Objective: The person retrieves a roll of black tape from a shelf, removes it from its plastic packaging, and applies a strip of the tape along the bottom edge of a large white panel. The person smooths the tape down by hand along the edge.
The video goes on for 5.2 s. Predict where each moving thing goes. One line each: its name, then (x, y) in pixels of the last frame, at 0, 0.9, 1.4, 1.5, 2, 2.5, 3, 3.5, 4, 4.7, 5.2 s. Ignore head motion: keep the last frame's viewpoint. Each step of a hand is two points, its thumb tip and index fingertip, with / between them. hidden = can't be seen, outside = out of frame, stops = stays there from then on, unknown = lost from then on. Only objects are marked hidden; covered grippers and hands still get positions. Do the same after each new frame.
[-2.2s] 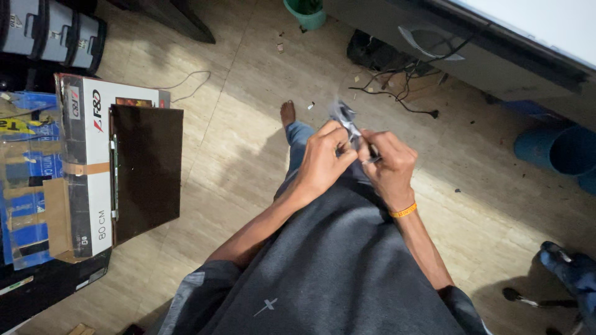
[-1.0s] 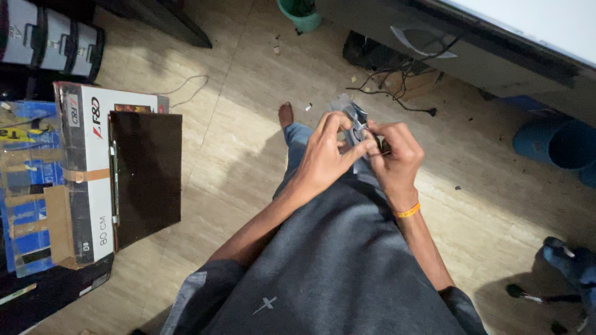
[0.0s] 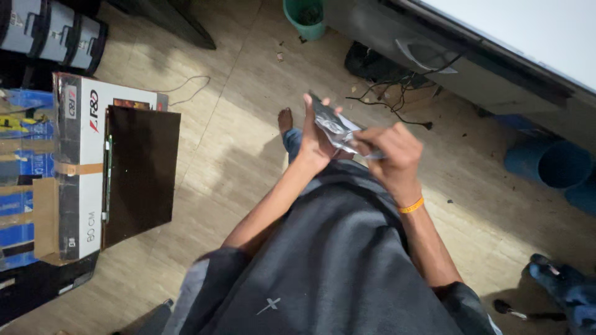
clear plastic tape bag: (337, 128) (304, 137) (342, 133) (346, 131) (348, 132) (347, 131) (368, 111) (389, 118) (386, 107) (379, 106) (385, 102)
roll of black tape: hidden hidden (348, 136) (349, 135) (351, 137) (352, 135) (371, 122) (378, 132) (378, 113) hidden hidden
left hand: (303, 97)/(330, 98) (277, 122)/(293, 120) (317, 113)/(323, 96) (323, 109)/(327, 88) (328, 110)/(332, 88) (325, 113)/(327, 92) (364, 135)/(339, 100) (366, 135)/(363, 126) (368, 125)/(362, 112) (355, 106)/(351, 103) (358, 114)/(357, 110)
right hand: (353, 143)/(361, 135) (409, 155)/(410, 153) (358, 163)/(363, 149) (351, 169)/(357, 150) (352, 165)/(354, 158) (362, 162)/(369, 148) (380, 134)/(383, 133) (387, 133)/(391, 131) (379, 123)/(381, 125) (395, 125)/(397, 132) (375, 132)/(378, 122)

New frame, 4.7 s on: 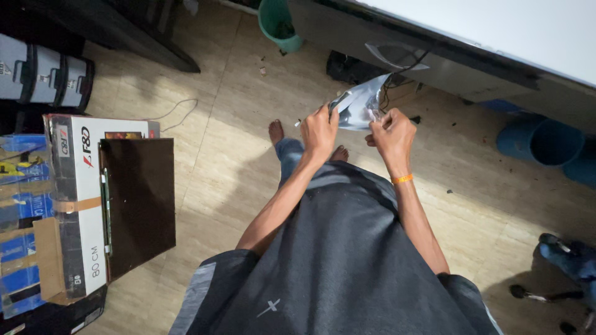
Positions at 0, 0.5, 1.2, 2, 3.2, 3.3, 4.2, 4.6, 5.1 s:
clear plastic tape bag: (359, 104) (364, 100) (360, 102) (370, 103) (360, 103) (354, 110) (356, 117) (346, 117) (359, 124)
roll of black tape: hidden hidden hidden hidden (360, 111) (352, 120) (351, 130) (344, 124) (356, 131)
left hand: (336, 107)/(332, 105) (340, 114)/(338, 111) (337, 111)/(335, 98) (349, 123)/(351, 112) (359, 128)/(353, 124) (332, 93)/(323, 86) (329, 90)/(332, 93) (317, 88)/(318, 94) (336, 90)/(332, 93)
right hand: (377, 121)/(380, 127) (356, 130)/(357, 119) (347, 132)/(349, 129) (358, 116)/(356, 111) (370, 121)/(376, 102) (367, 128)/(375, 103) (368, 115)/(367, 109) (368, 129)/(386, 117) (375, 133)/(358, 119)

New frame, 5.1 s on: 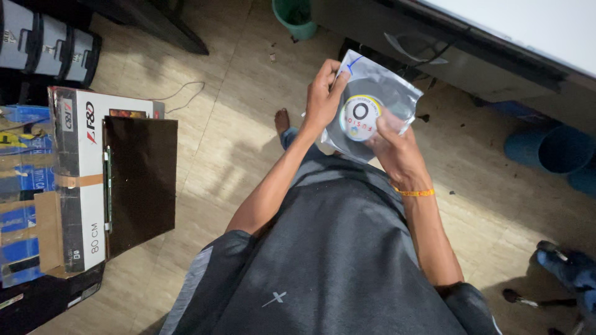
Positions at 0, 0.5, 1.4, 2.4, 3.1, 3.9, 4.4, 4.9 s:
clear plastic tape bag: (368, 106) (366, 112) (359, 114) (240, 64) outside outside outside hidden
roll of black tape: (363, 115) (362, 125) (354, 124) (365, 101) (291, 51) outside outside outside
left hand: (346, 72)/(342, 75) (350, 74)/(354, 78) (337, 74)/(340, 76) (206, 70)/(216, 64) outside outside outside (255, 11)/(269, 7)
right hand: (384, 117)/(367, 102) (396, 112)/(366, 107) (372, 121)/(376, 101) (387, 101)/(386, 96) (307, 43)/(306, 43) outside outside outside

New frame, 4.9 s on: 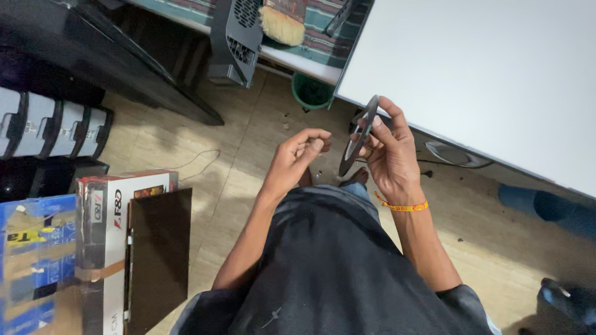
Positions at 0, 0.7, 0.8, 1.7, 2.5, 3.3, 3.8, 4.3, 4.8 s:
roll of black tape: (359, 136) (341, 150) (342, 146) (340, 165) (330, 142) (329, 147) (331, 150) stops
left hand: (322, 143)/(330, 135) (342, 166)/(338, 144) (341, 168)/(338, 144) (343, 190)/(349, 156) (357, 187)/(334, 138) (360, 189)/(339, 142) (361, 193)/(341, 143) (360, 196)/(340, 145) (366, 190)/(344, 140)
right hand: (378, 120)/(378, 101) (358, 144)/(364, 133) (359, 146)/(367, 130) (358, 165)/(368, 153) (359, 174)/(388, 171) (364, 177)/(385, 179) (366, 177)/(381, 180) (363, 178)/(382, 182) (367, 176)/(387, 183)

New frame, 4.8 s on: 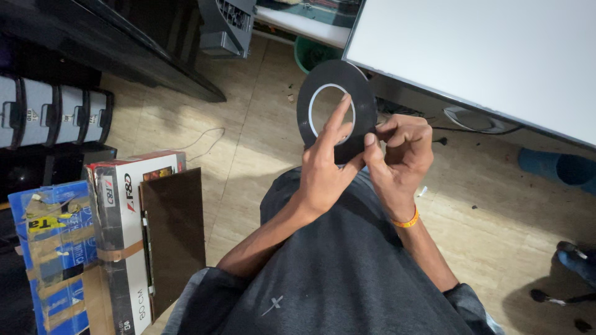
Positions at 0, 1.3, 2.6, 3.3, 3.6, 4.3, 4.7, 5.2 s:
roll of black tape: (336, 112) (338, 106) (344, 101) (342, 102) (345, 103) (358, 104) (358, 104) (368, 121)
left hand: (372, 152)/(345, 98) (375, 154)/(351, 103) (374, 146)/(382, 117) (379, 152)/(377, 111) (378, 162)/(366, 108) (390, 168)/(383, 121) (392, 168)/(381, 117) (397, 176)/(378, 109)
right hand: (372, 138)/(393, 143) (381, 136)/(409, 140) (398, 135)/(426, 147) (396, 145)/(429, 151) (402, 139)/(434, 148) (410, 147)/(451, 155) (409, 144)/(451, 156) (412, 149)/(451, 170)

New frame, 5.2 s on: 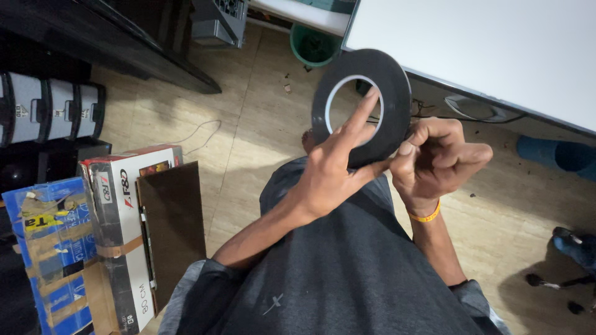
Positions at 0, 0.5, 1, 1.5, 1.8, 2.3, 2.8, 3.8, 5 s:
roll of black tape: (360, 109) (355, 104) (354, 91) (362, 106) (364, 109) (367, 114) (376, 118) (373, 121) (358, 138)
left hand: (392, 165)/(370, 96) (386, 159)/(361, 83) (387, 160)/(378, 102) (391, 163)/(372, 94) (390, 161)/(370, 90) (389, 159)/(373, 87) (391, 157)/(378, 101) (378, 160)/(374, 124) (356, 141)/(367, 124)
right hand: (406, 137)/(446, 157) (400, 133)/(430, 131) (405, 136)/(444, 141) (405, 141)/(437, 152) (401, 147)/(433, 161) (401, 148)/(432, 160) (419, 118)/(433, 115) (392, 127)/(405, 105) (383, 133)/(387, 123)

